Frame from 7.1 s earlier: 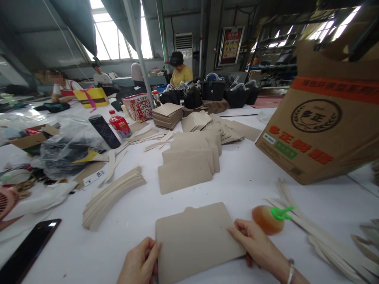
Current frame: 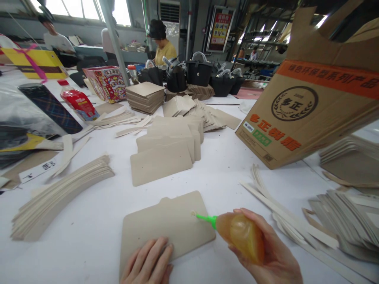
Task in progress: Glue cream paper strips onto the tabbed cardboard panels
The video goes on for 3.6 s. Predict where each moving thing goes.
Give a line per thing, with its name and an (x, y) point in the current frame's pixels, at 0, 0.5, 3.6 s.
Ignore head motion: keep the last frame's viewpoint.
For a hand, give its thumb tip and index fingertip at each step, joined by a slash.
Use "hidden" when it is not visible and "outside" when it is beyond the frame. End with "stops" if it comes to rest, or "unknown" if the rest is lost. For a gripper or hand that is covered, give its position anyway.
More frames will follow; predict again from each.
amber glue bottle with green nozzle: (239, 234) (214, 210) (204, 219)
left hand: (163, 258)/(171, 245) (165, 273)/(171, 251) unknown
right hand: (233, 242)/(242, 213) (219, 204)/(214, 197) (203, 222)/(217, 206)

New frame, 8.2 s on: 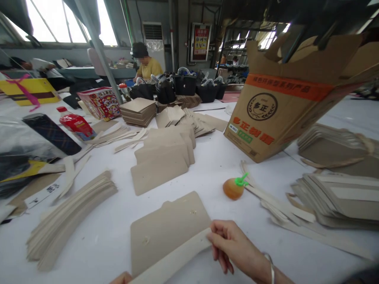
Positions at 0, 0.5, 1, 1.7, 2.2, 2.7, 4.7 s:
wide cream strip with two holes: (173, 261) (166, 233) (166, 232) (173, 227) (175, 227) (175, 227) (190, 212)
right hand: (205, 233)/(210, 243) (201, 210)/(204, 217) (200, 208)/(204, 215) (198, 208)/(205, 219) (198, 209)/(205, 221) (197, 210)/(205, 220) (275, 201)/(269, 204)

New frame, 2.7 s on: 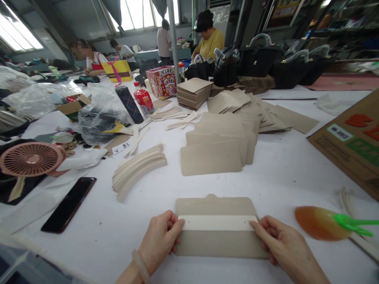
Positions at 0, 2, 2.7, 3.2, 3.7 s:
wide cream strip with two holes: (217, 223) (238, 217) stops
narrow cream paper strip: hidden outside outside (313, 246) (216, 212)
right hand: (251, 221)/(259, 238) outside outside unknown

